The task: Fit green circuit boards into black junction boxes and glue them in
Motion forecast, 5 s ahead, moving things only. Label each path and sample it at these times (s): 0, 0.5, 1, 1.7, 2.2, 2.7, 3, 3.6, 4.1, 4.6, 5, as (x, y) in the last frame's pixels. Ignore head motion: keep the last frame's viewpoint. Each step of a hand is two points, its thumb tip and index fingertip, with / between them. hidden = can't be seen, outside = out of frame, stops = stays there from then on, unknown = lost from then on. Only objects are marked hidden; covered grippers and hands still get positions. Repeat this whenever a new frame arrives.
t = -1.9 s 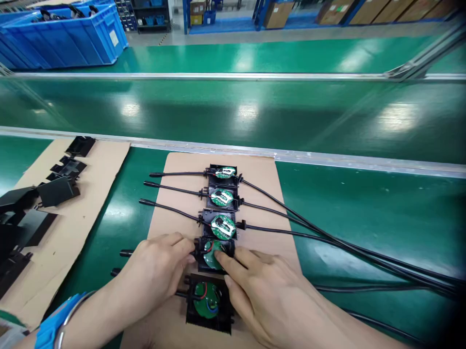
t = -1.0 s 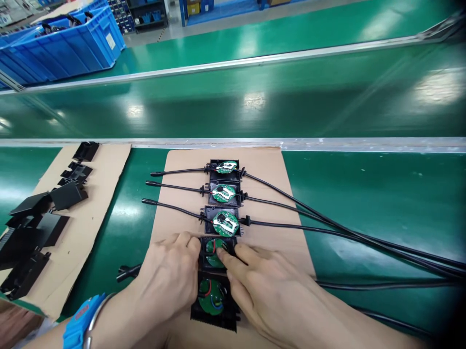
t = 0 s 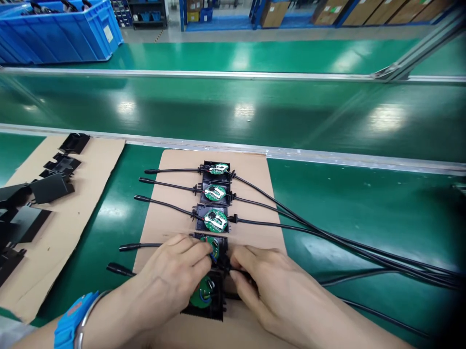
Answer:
left hand: (197, 266)/(212, 269) (197, 267)/(216, 264) (200, 276)/(222, 257) (182, 216)/(193, 212) (191, 215)/(189, 222) (192, 209)/(194, 217) (188, 212)/(187, 221) (182, 234)/(204, 215) (202, 229)/(216, 228) (197, 232)/(221, 222) (199, 232)/(224, 222)
right hand: (241, 270)/(235, 274) (236, 252)/(242, 272) (243, 259)/(238, 263) (244, 222)/(235, 218) (237, 224)/(227, 230) (220, 229)/(213, 223) (220, 230)/(213, 221) (222, 236)/(214, 224) (240, 234)/(235, 236) (238, 217)/(239, 228) (236, 218)/(236, 228)

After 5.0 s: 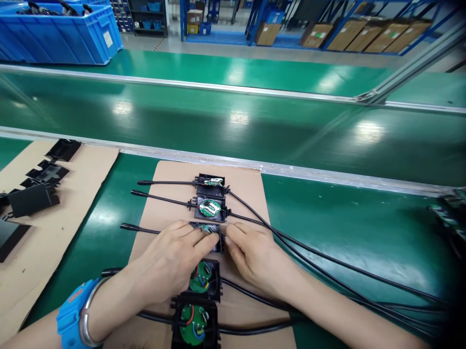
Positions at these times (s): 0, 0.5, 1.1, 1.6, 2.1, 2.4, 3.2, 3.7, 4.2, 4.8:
green circuit board with black cables: (208, 232) (210, 236) (207, 256) (205, 251) stops
green circuit board with black cables: (210, 207) (210, 207) (210, 207) (213, 214) (210, 211) (209, 213) (210, 215) (214, 214) (209, 219) (211, 220)
black junction box: (210, 238) (209, 239) (208, 255) stops
black junction box: (210, 208) (210, 208) (210, 208) (210, 208) (210, 211) (210, 213) (210, 216) (215, 216) (208, 219) (212, 220)
left hand: (192, 253)/(218, 242) (191, 258)/(213, 246) (194, 248)/(217, 240) (185, 212)/(186, 213) (190, 207)/(191, 207) (190, 207)/(194, 209) (183, 216)/(197, 204) (202, 217)/(210, 214) (197, 227)/(206, 231) (197, 232)/(211, 226)
right hand: (230, 238)/(230, 248) (228, 241)/(226, 243) (233, 242)/(228, 247) (247, 232)/(235, 225) (224, 220)/(213, 215) (221, 223)/(212, 218) (220, 227)/(216, 225) (236, 236)/(225, 216) (227, 218)/(231, 233) (227, 226)/(230, 234)

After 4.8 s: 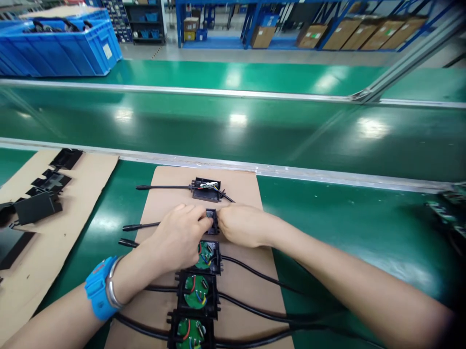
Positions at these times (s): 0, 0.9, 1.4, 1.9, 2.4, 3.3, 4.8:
green circuit board with black cables: (208, 222) (196, 224) stops
green circuit board with black cables: (209, 186) (208, 184) (208, 192) (203, 189) (204, 189) (206, 190) (204, 197)
black junction box: (209, 222) (197, 224) stops
left hand: (193, 234)/(208, 228) (186, 189)/(188, 183) (189, 184)/(189, 187) (187, 186)/(190, 187) (188, 185)/(192, 189) (182, 191)/(194, 189) (192, 205)/(211, 193)
right hand: (224, 227)/(227, 236) (228, 199)/(227, 193) (226, 189)/(221, 195) (214, 195)/(211, 197) (215, 196)/(213, 201) (216, 197)/(212, 201) (220, 193)/(218, 196)

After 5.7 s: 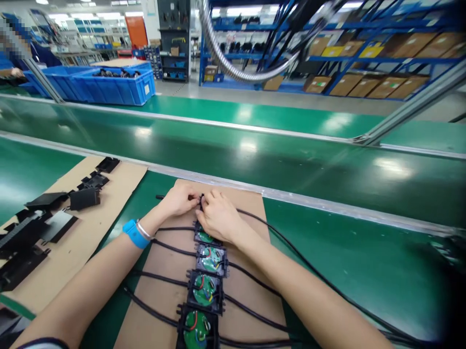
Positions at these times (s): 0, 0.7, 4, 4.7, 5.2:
black junction box: (202, 203) (210, 208) hidden hidden hidden
left hand: (197, 201)/(196, 205) (156, 324)/(157, 299) outside/(428, 250) (419, 347)/(420, 316) (319, 338)/(335, 321)
right hand: (196, 212)/(201, 209) outside/(249, 332) unknown

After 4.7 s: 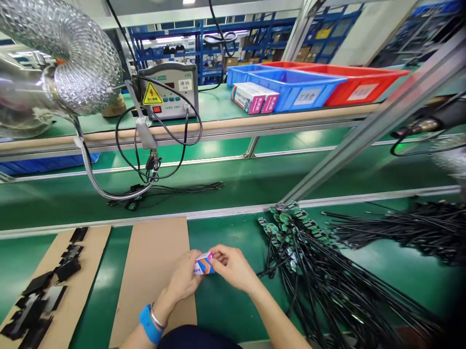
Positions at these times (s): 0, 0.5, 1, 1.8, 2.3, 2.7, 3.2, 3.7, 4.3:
small printed glue carton: (203, 265) (200, 275) (202, 285) (211, 261) (207, 263) (203, 264) (186, 257) (178, 262) (167, 262)
white glue tube: hidden hidden hidden hidden hidden hidden (230, 267) (225, 266) (179, 279)
small white tube cap: hidden hidden hidden hidden hidden hidden (218, 258) (214, 254) (179, 260)
left hand: (201, 274)/(204, 264) (188, 285)/(195, 276) (189, 295)/(196, 287) unknown
right hand: (213, 259)/(209, 256) (217, 270)/(206, 267) (215, 283)/(214, 285) (221, 261)/(215, 261) (217, 259)/(213, 258) (217, 267)/(213, 257) (241, 267)/(237, 268) (234, 267)/(230, 270) (197, 269)/(195, 269)

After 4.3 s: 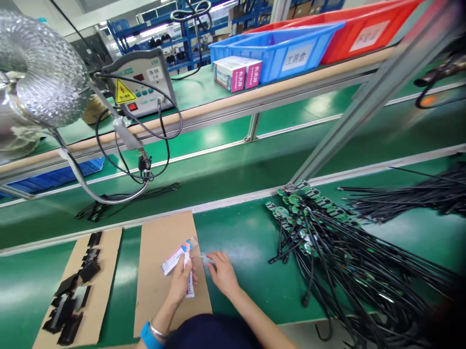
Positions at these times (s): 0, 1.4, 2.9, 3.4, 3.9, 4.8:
white glue tube: (189, 274) (190, 316) (190, 330) (191, 299) (188, 312) (186, 314)
small white tube cap: (187, 256) (200, 287) (202, 318) (193, 297) (195, 309) (202, 304)
left hand: (191, 258)/(196, 256) (189, 297)/(209, 309) (188, 334)/(201, 345) (191, 309)/(191, 309) (190, 317)/(189, 320) (195, 330)/(192, 320)
right hand: (204, 263)/(204, 263) (199, 295)/(194, 276) (206, 320)/(202, 321) (189, 290)/(209, 306) (187, 300)/(210, 310) (194, 322)/(205, 302)

